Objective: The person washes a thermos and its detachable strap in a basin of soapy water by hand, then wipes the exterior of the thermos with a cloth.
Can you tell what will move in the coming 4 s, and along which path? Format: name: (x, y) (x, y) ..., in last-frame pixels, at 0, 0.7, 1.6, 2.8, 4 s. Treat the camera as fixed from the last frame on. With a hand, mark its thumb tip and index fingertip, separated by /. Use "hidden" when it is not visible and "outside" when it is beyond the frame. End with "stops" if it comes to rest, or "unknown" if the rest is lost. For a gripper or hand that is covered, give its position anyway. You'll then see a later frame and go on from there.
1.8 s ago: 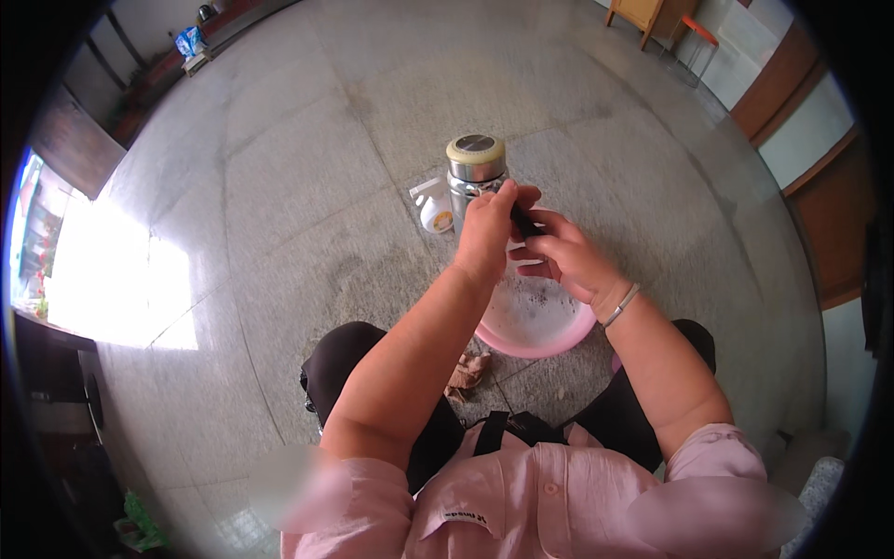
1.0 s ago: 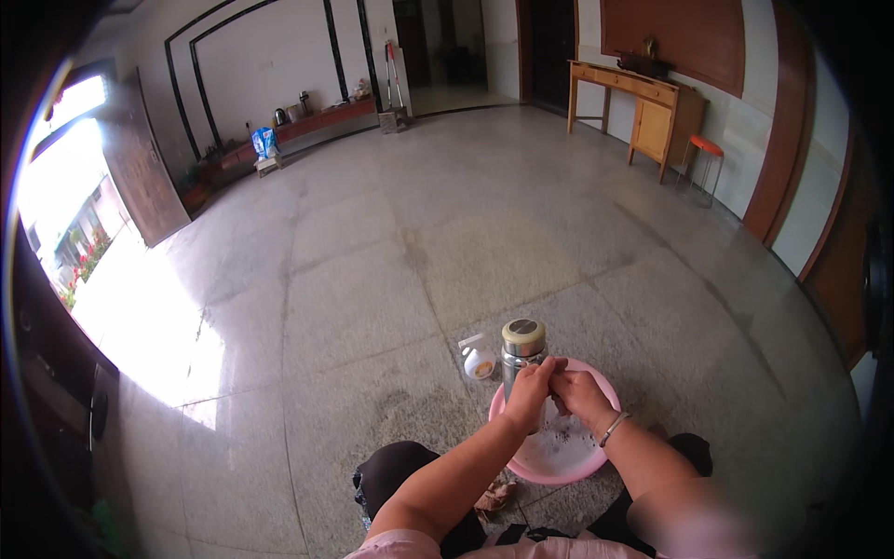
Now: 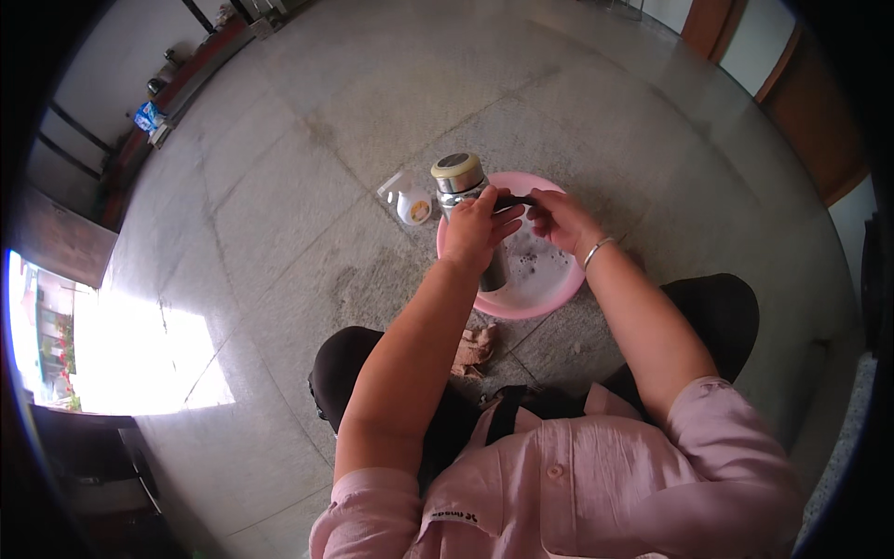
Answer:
steel thermos with cream lid and black strap: (465, 210) (455, 208) (479, 233) (474, 245) (507, 248)
left hand: (489, 187)/(506, 192) (473, 211)/(482, 216) (505, 227)/(517, 224) unknown
right hand: (535, 192)/(530, 202) (541, 236)/(530, 237) (501, 218)/(505, 216) (483, 219)/(495, 222) (545, 227)/(535, 230)

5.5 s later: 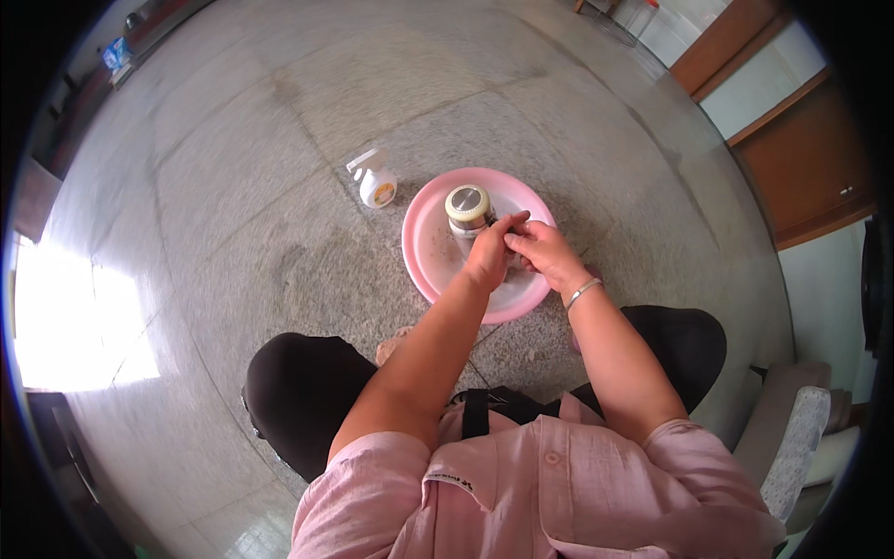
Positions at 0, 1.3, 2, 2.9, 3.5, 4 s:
steel thermos with cream lid and black strap: (472, 224) (460, 223) (497, 225) (468, 220) (470, 223) (473, 229)
left hand: (511, 217)/(531, 216) (494, 213)/(509, 220) (495, 225)/(505, 236) (486, 222)/(492, 224) (490, 222)/(497, 225) (487, 228)/(495, 236)
right hand: (514, 233)/(509, 237) (503, 230)/(497, 234) (508, 245)/(502, 239) (492, 244)/(488, 239) (491, 232)/(485, 235) (491, 237)/(485, 244)

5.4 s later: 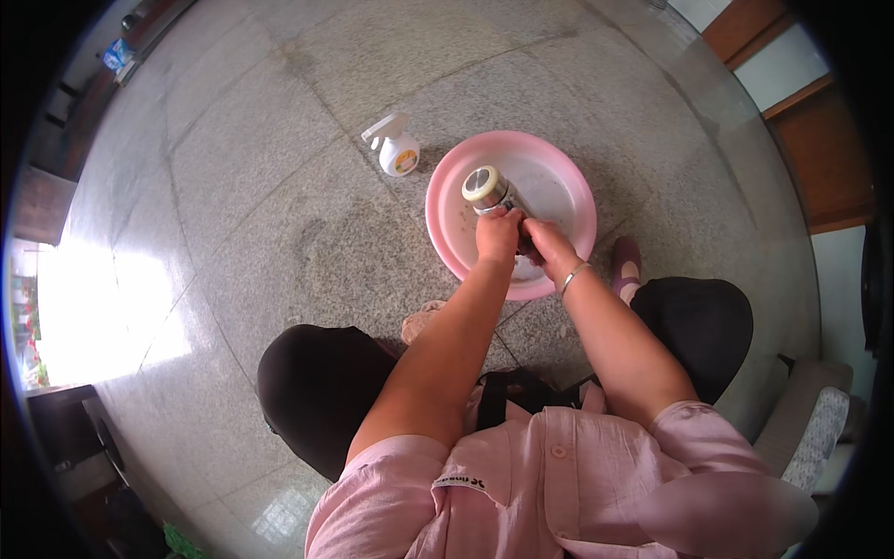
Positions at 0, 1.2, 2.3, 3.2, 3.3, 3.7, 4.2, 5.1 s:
steel thermos with cream lid and black strap: (494, 203) (508, 144) (467, 123) (478, 135) (476, 132) (475, 127) (471, 125) (475, 106)
left hand: (517, 210)/(520, 219) (522, 122)/(536, 146) (507, 97)/(534, 120) (519, 110)/(545, 130) (515, 109)/(545, 127) (512, 110)/(540, 134) (503, 108)/(531, 135) (502, 89)/(529, 110)
right hand: (522, 223)/(521, 238) (533, 141)/(533, 153) (546, 179)/(542, 200) (526, 140)/(516, 149) (526, 142)/(518, 153) (525, 151)/(519, 162) (531, 170)/(532, 182) (537, 144)/(538, 165)

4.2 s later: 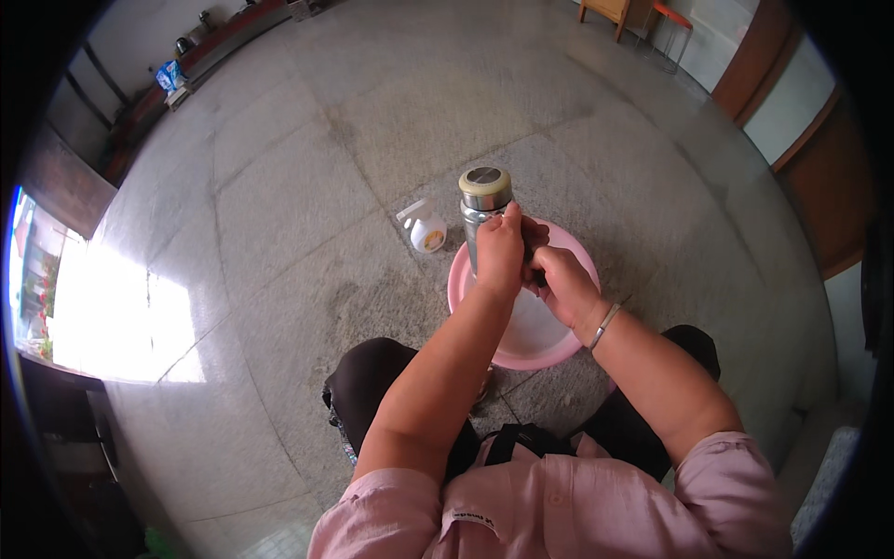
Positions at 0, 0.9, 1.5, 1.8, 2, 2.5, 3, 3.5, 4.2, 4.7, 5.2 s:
steel thermos with cream lid and black strap: (483, 219) (487, 205) (484, 205) (495, 200) (503, 207) (504, 209) (498, 216) (502, 211) (496, 208) (486, 212) (479, 205)
left hand: (511, 204)/(533, 228) (509, 189)/(530, 207) (505, 185)/(527, 200) (514, 189)/(539, 205) (526, 196)/(552, 213) (523, 197)/(550, 213) (520, 197)/(547, 210) (530, 199)/(550, 214) (527, 193)/(555, 211) (521, 191)/(546, 206) (512, 185)/(539, 196)
right hand: (531, 258)/(531, 269) (535, 238)/(535, 256) (535, 235)/(536, 257) (542, 207)/(526, 229) (537, 219)/(522, 227) (532, 227)/(523, 239) (529, 226)/(516, 230) (530, 222)/(521, 226) (539, 222)/(532, 234) (548, 230)/(550, 246) (554, 224)/(551, 239)

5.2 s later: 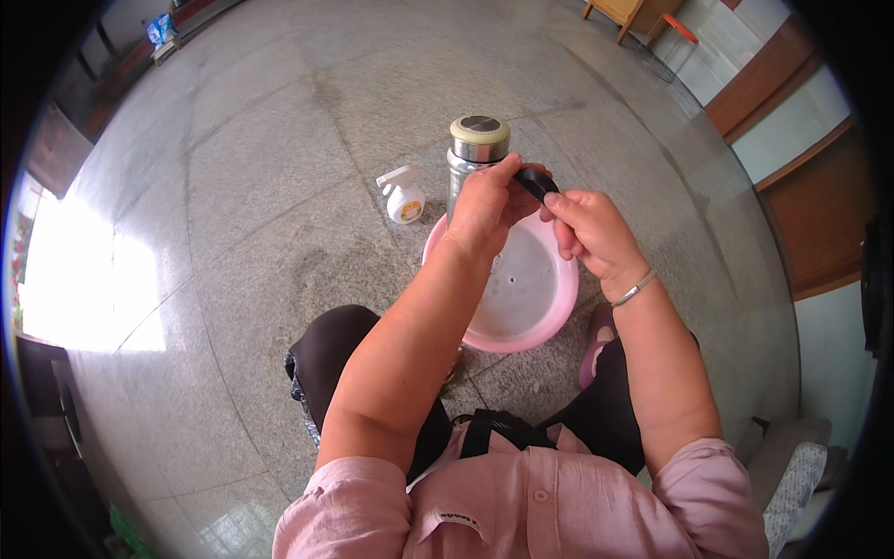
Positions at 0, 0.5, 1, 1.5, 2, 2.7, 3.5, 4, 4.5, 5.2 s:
steel thermos with cream lid and black strap: (476, 172) (472, 175) (447, 181) (366, 237) (393, 239) (399, 237) (403, 235) (407, 252) (395, 272) (396, 271)
left hand: (514, 156)/(540, 171) (508, 153)/(529, 165) (478, 146)/(504, 162) (374, 198)/(399, 204) (394, 243)/(415, 244) (414, 246)/(435, 243) (422, 248)/(442, 248) (441, 251)/(457, 251) (426, 256)/(447, 252) (434, 267)/(452, 265)
right hand: (553, 201)/(547, 216) (552, 191)/(553, 212) (524, 196)/(524, 212) (495, 283)/(492, 290) (509, 287)/(502, 296) (493, 260)/(481, 268) (469, 251)/(454, 257) (452, 249)/(450, 244) (443, 265)/(437, 270) (440, 273)/(437, 284)

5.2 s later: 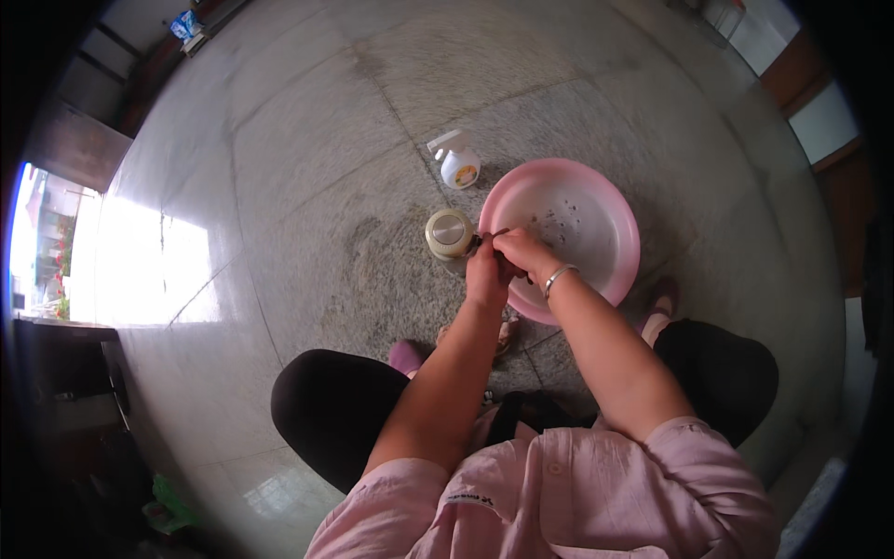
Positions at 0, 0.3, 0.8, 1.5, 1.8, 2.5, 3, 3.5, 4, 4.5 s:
left hand: (490, 234)/(508, 232) (491, 231)/(511, 243) (490, 226)/(512, 231) (495, 219)/(513, 225) (496, 218)/(518, 223) (497, 217)/(514, 221) (495, 217)/(515, 224) (505, 223)/(518, 219) (498, 223)/(508, 222) (493, 225)/(513, 225)
right hand: (496, 240)/(492, 252) (503, 248)/(505, 261) (525, 262)/(529, 274) (536, 247)/(535, 263) (521, 245)/(529, 266) (505, 234)/(502, 227) (519, 223)/(518, 239) (552, 229)/(550, 231) (582, 253)/(571, 255) (539, 220)/(529, 224)

